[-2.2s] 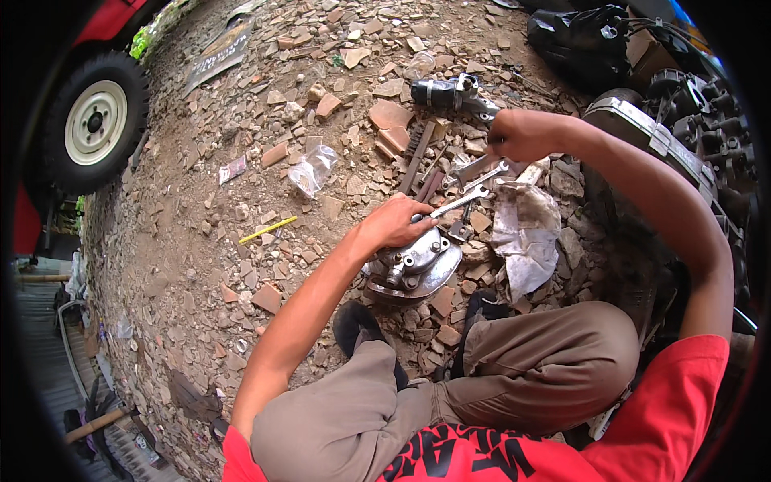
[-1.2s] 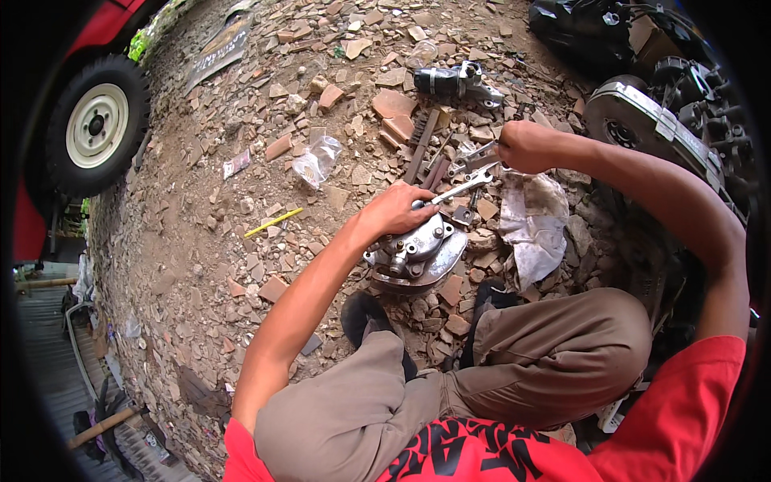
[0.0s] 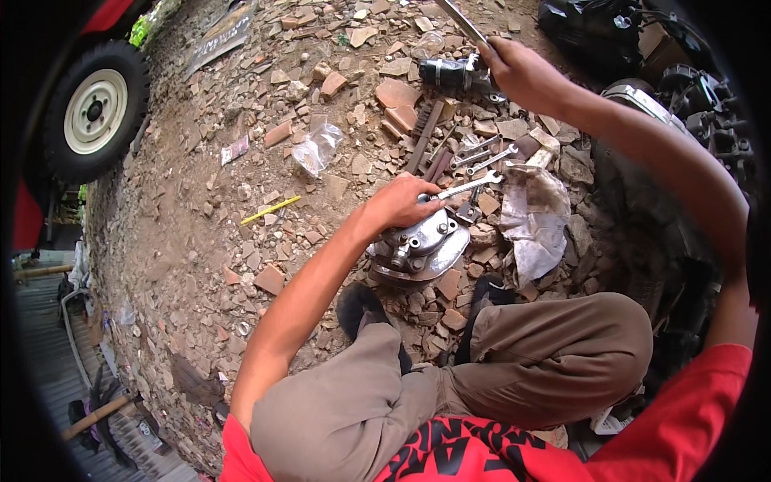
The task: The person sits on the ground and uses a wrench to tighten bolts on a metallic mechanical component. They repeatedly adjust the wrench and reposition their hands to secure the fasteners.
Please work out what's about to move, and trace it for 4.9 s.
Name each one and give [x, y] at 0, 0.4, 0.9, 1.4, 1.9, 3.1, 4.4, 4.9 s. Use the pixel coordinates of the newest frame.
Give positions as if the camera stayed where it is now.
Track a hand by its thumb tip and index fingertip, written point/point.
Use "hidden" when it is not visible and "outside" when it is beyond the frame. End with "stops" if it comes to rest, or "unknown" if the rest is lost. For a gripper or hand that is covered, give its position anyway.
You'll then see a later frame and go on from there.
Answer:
large steel combination wrench: [464, 24] [460, 5] [487, 76] [488, 96] [508, 85] [477, 146] stops
slim chrome combination wrench: [463, 188] [458, 188] [464, 190] [462, 190] [467, 193] [455, 208] [462, 189] [469, 213]
left hand: [443, 208]/[440, 197] [437, 208]/[432, 197] [441, 210]/[437, 199] [437, 208]/[434, 197] [441, 205]/[438, 195] [428, 196]/[433, 192] [408, 262]/[406, 192] [416, 231]/[395, 188]
right hand: [479, 64]/[494, 81] [468, 22]/[485, 44] [504, 86]/[516, 106] [513, 109]/[524, 133] [524, 109]/[532, 121] [469, 234]/[462, 220] [476, 215]/[473, 220] [487, 220]/[489, 218]

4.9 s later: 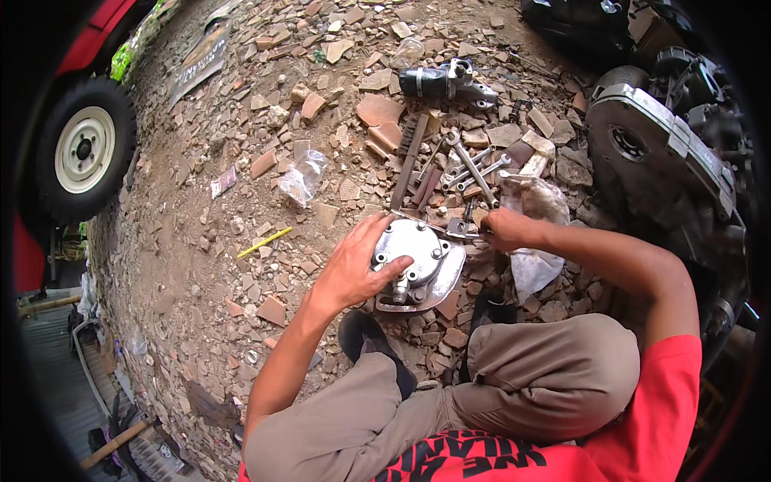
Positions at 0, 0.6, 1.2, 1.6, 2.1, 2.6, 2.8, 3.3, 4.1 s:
stained white rag: [536, 229] [536, 229] [536, 229] [536, 229] [536, 229] [542, 247] [530, 245] [481, 231] [488, 228]
left hand: [412, 264]/[390, 217] [395, 252]/[394, 220] [405, 245]/[397, 216] [457, 191]/[448, 183] [446, 198]/[451, 204] [438, 195]/[446, 203] [443, 196]/[446, 201] [446, 206]/[448, 194] [451, 196]/[445, 196]
right hand: [489, 236]/[491, 232] [482, 220]/[473, 209] [490, 201]/[494, 196] [448, 155]/[455, 167] [498, 212]/[496, 204] [521, 218]/[519, 209] [510, 197]/[505, 181] [464, 208]/[460, 188] [487, 163]/[483, 155]

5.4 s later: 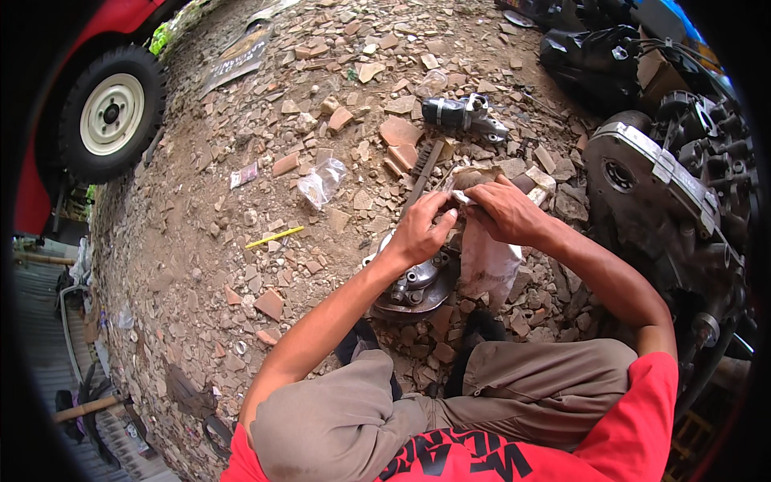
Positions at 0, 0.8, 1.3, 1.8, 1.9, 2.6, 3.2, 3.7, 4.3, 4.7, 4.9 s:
stained white rag: [487, 241] [483, 257] [482, 250] [481, 251] [480, 250] [478, 249] [552, 242] [550, 210] stops
small steel bolt: hidden hidden hidden hidden hidden [461, 214] [424, 199] [415, 214] [402, 231] stops
left hand: [455, 215]/[455, 204] [466, 224]/[464, 202] [459, 211]/[455, 208] [453, 208]/[455, 202] [453, 209]/[455, 203] [462, 217]/[459, 217] [410, 199]/[412, 205] [378, 198]/[383, 202] [397, 231]/[398, 225] [401, 238]/[404, 232] [403, 238]/[405, 231]
right hand: [470, 215]/[469, 202] [473, 220]/[465, 210] [475, 213]/[473, 204] [472, 212]/[466, 200] [470, 213]/[463, 197] [492, 223]/[484, 211] [539, 225]/[544, 209] [428, 215]/[428, 207] [409, 230]/[407, 223] stops

